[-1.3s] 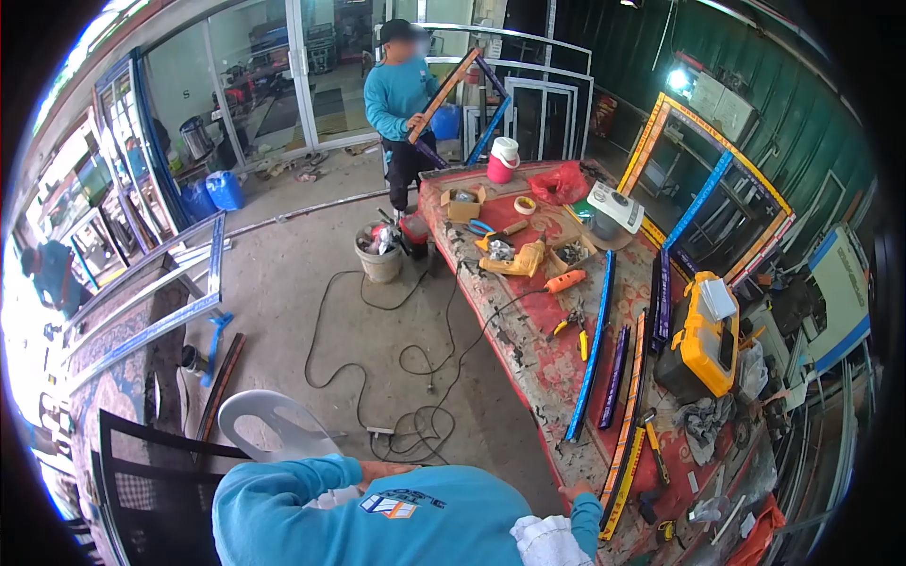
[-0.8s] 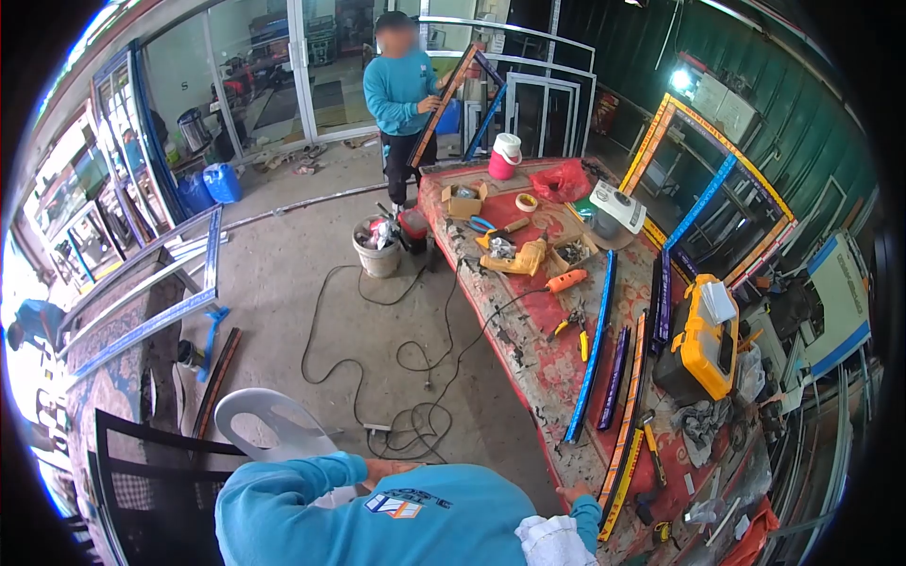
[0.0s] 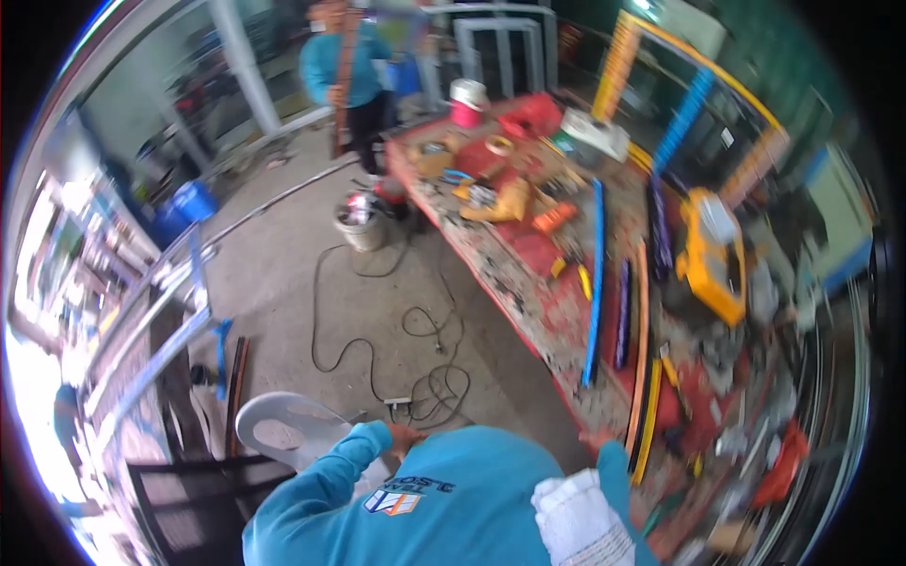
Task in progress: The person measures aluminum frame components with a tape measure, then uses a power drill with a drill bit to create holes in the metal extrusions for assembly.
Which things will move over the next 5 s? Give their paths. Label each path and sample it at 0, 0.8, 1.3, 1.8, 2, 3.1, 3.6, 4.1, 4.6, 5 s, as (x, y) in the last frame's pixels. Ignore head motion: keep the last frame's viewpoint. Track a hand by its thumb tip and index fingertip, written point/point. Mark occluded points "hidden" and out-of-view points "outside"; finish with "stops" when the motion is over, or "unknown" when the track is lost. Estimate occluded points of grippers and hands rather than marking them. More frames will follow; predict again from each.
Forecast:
black aluminum frame with orange, blue and purple film: (348, 82) (348, 82) (348, 82) (348, 82) (348, 82) (444, 204) (434, 203) (391, 240) (383, 299) (421, 323)
left hand: (416, 463)/(431, 446) (456, 435)/(458, 420) (466, 445)/(470, 434) (499, 436)/(499, 422) (497, 414)/(489, 394) (424, 226)/(424, 238) (432, 229)/(428, 235) (362, 209)/(370, 218) (327, 210)/(358, 226) (375, 200)/(402, 216)
right hand: (576, 436)/(600, 423) (633, 440)/(643, 437) (630, 439)/(642, 434) (631, 440)/(643, 433) (634, 441)/(645, 433) (580, 516)/(597, 506) (556, 507)/(561, 502) (566, 500)/(566, 497) (572, 453)/(576, 441) (579, 475)/(583, 465)

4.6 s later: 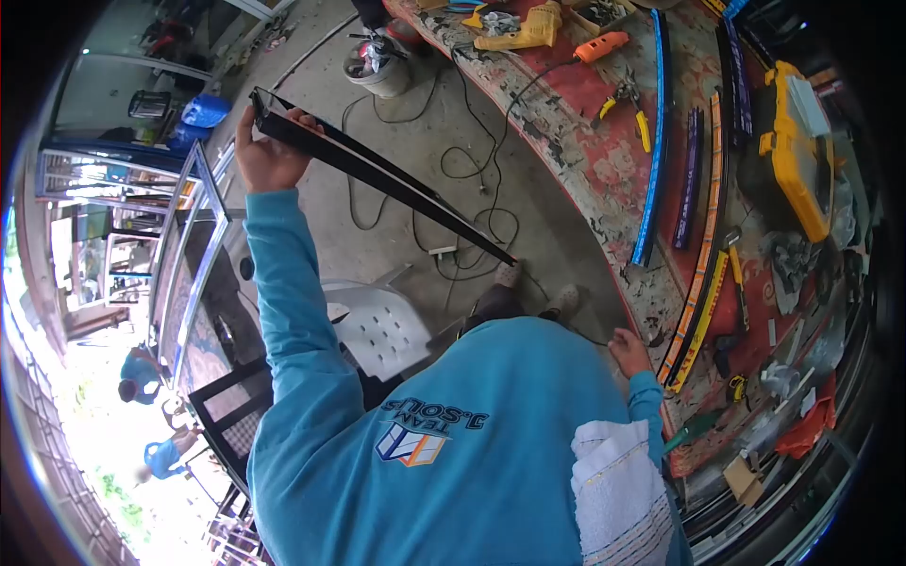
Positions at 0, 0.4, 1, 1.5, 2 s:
black aluminum frame with orange, blue and purple film: (371, 170) (446, 191) (551, 235) (648, 286) (669, 245)
left hand: (247, 110)/(288, 112) (266, 89)/(315, 90) (460, 132)/(498, 162) (558, 230)/(567, 239) (583, 243)/(584, 244)
right hand: (610, 345)/(617, 330) (615, 369)/(623, 355) (616, 388)/(625, 376) (625, 393)/(634, 381) (693, 349)/(700, 337)

